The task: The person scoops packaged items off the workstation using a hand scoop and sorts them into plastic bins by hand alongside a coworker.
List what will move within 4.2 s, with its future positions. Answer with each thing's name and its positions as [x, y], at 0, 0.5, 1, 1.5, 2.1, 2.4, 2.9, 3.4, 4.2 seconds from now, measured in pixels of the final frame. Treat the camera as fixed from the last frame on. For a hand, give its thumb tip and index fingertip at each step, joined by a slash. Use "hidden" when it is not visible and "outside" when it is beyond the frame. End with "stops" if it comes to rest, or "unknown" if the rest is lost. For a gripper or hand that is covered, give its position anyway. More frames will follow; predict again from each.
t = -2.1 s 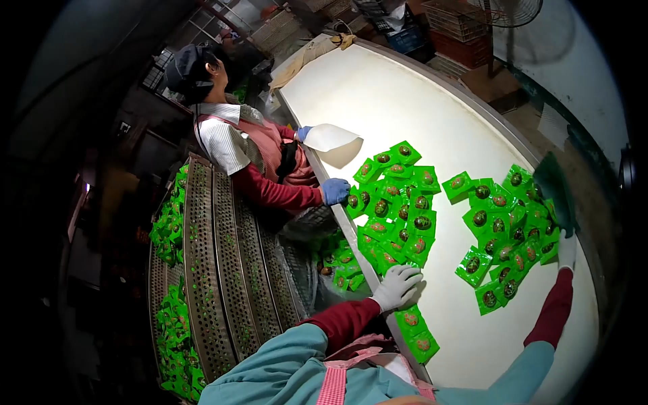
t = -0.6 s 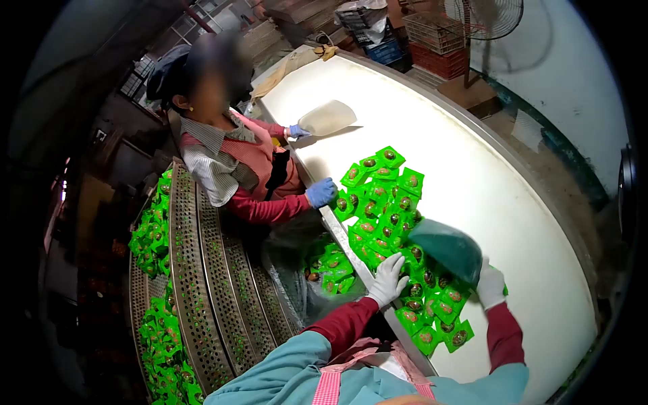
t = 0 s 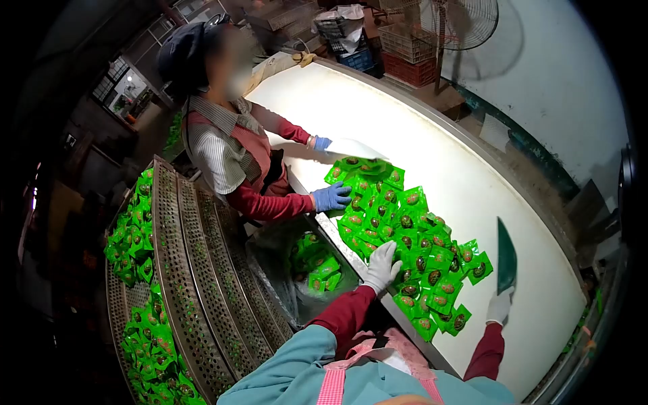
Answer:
dark green plastic hand scoop: [505, 258] [427, 265] [426, 279] [405, 296] [404, 291] [403, 290] [402, 290] [497, 287] [422, 273]
large bunch of green snack packets: [430, 268] [410, 284] [423, 250] stops
left hand: [400, 262]/[393, 242] [401, 262]/[394, 242] [399, 264]/[399, 245] [398, 262]/[398, 246] [399, 261]/[398, 247] [399, 260]/[398, 248] [399, 260]/[399, 248] [397, 262]/[399, 249] [413, 238]/[407, 219]
right hand: [495, 293]/[511, 286] [446, 305]/[459, 287] [439, 320]/[457, 301] [431, 334]/[444, 313] [423, 332]/[442, 312] [420, 333]/[439, 312] [424, 331]/[441, 310] [496, 330]/[499, 331] [430, 284]/[428, 295]

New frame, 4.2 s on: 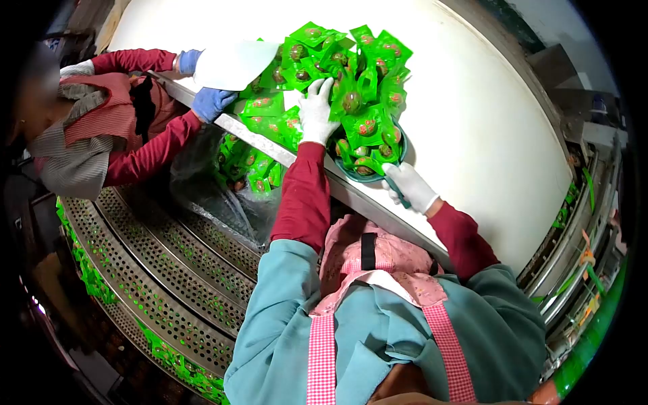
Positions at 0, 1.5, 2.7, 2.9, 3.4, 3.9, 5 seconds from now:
dark green plastic hand scoop: [373, 154] [163, 362] [136, 377] [126, 368] [217, 247] [457, 134] [424, 155]
large bunch of green snack packets: [364, 116] [90, 262] [171, 352] [171, 352] hidden hidden hidden
left hand: [347, 104]/[331, 81] [87, 289]/[60, 277] [212, 402]/[204, 401] [195, 402]/[186, 400] [152, 353]/[140, 346] [203, 245]/[198, 224] [324, 169]/[324, 161]
right hand: [387, 168]/[389, 182] [162, 375]/[191, 374] [145, 367]/[126, 361] [146, 362]/[129, 350] [281, 267]/[278, 255] [442, 172]/[437, 177] [418, 189]/[415, 202]

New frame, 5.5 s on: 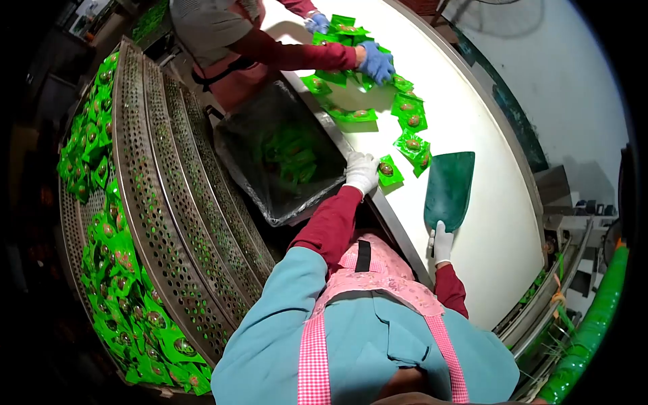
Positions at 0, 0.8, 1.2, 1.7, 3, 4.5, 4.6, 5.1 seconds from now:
dark green plastic hand scoop: [449, 190] [381, 88] [398, 135] [397, 138] [401, 167] [62, 251] [63, 265] [59, 257]
small bunch of green snack packets: [403, 132] [372, 116] [372, 133] [373, 110] [392, 157] [63, 264] [72, 279] [87, 294]
left hand: [376, 169]/[376, 165] [362, 132]/[361, 116] [335, 84]/[324, 74] [371, 106]/[361, 93] [329, 197]/[330, 190] [313, 344]/[312, 341] [317, 343]/[314, 340] [280, 368]/[276, 369]
right hand: [439, 222]/[434, 230] [410, 119]/[415, 103] [430, 170]/[429, 154] [413, 157]/[424, 176] [418, 197]/[415, 202] [78, 244]/[74, 236] [80, 253]/[71, 245] [81, 242]/[70, 232]

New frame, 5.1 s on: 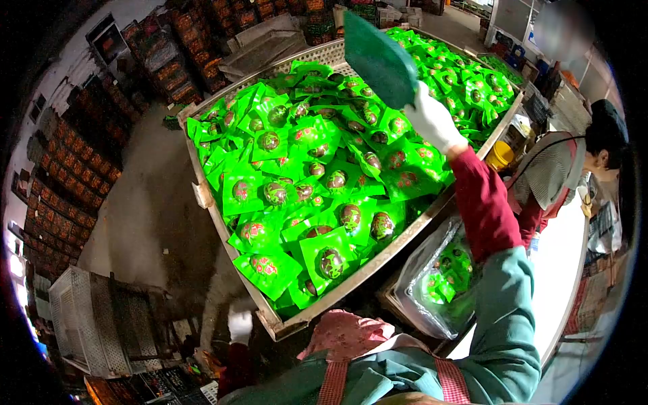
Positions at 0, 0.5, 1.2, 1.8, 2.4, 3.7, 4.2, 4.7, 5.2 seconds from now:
dark green plastic hand scoop: [381, 61] [414, 104] [407, 107] [419, 102] stops
green snack packet: hidden hidden hidden hidden hidden hidden [226, 86] [225, 105] [237, 93]
left hand: [243, 310]/[239, 304] [226, 211]/[220, 188] [235, 210]/[237, 190] [255, 94]/[264, 81] [304, 72]/[306, 69] [272, 78]/[280, 74] [229, 80]/[228, 84] [221, 120]/[228, 106] [246, 98]/[245, 96]
right hand: [408, 105]/[417, 89] [427, 146]/[440, 136] [424, 150]/[438, 141] [430, 160]/[448, 148] stops

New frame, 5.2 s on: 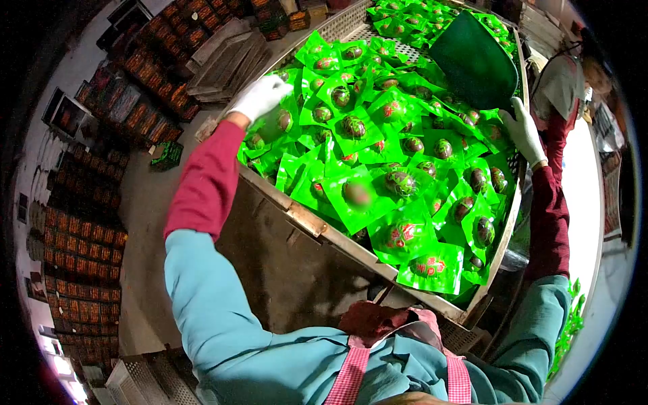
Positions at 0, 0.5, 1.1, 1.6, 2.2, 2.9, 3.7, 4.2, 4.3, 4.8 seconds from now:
dark green plastic hand scoop: [474, 63] [475, 61] [475, 63] [474, 64] [558, 97] outside [552, 285] [559, 332] [535, 387] [535, 370]
green snack packet: [282, 83] [260, 104] [260, 104] hidden hidden hidden hidden hidden hidden hidden
left hand: [287, 89]/[281, 89] [247, 98]/[241, 89] [261, 96]/[255, 86] [265, 95]/[270, 86] [479, 327]/[495, 301] [520, 323]/[527, 320] [536, 293]/[548, 286] [550, 282]/[555, 277] [544, 294]/[548, 293] [542, 295]/[545, 296]
right hand: [502, 113]/[510, 100] [503, 111]/[510, 97] [502, 111]/[510, 97] [502, 115]/[509, 103] [548, 185]/[558, 176] outside [536, 297]/[536, 304] [539, 341]/[536, 343] [519, 381]/[518, 384] [515, 384]/[518, 385]

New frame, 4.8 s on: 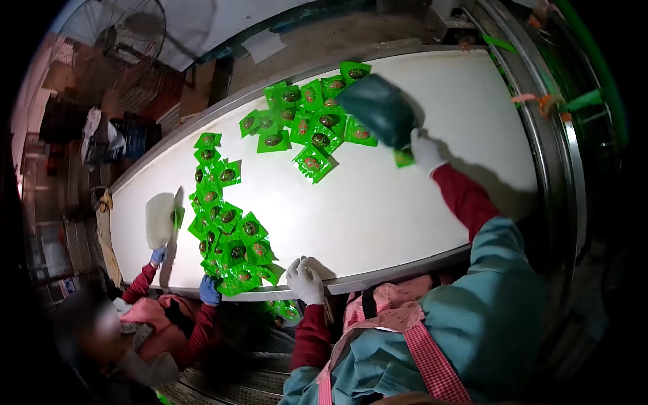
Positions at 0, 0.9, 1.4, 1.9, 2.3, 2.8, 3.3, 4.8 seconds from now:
dark green plastic hand scoop: [379, 109] [312, 207] [312, 207] [312, 207] [312, 207] [312, 207] [312, 207] [326, 203]
left hand: [309, 269]/[305, 260] [307, 270]/[303, 262] [375, 281]/[358, 271] [376, 312]/[373, 305] [377, 387]/[388, 354] [321, 317]/[317, 296] [278, 297]/[279, 283] [307, 288]/[299, 282]
right hand: [418, 143]/[417, 132] [332, 223]/[316, 201] [271, 215]/[261, 204] [257, 254]/[245, 242] [214, 356]/[200, 341] outside outside [374, 222]/[365, 199]

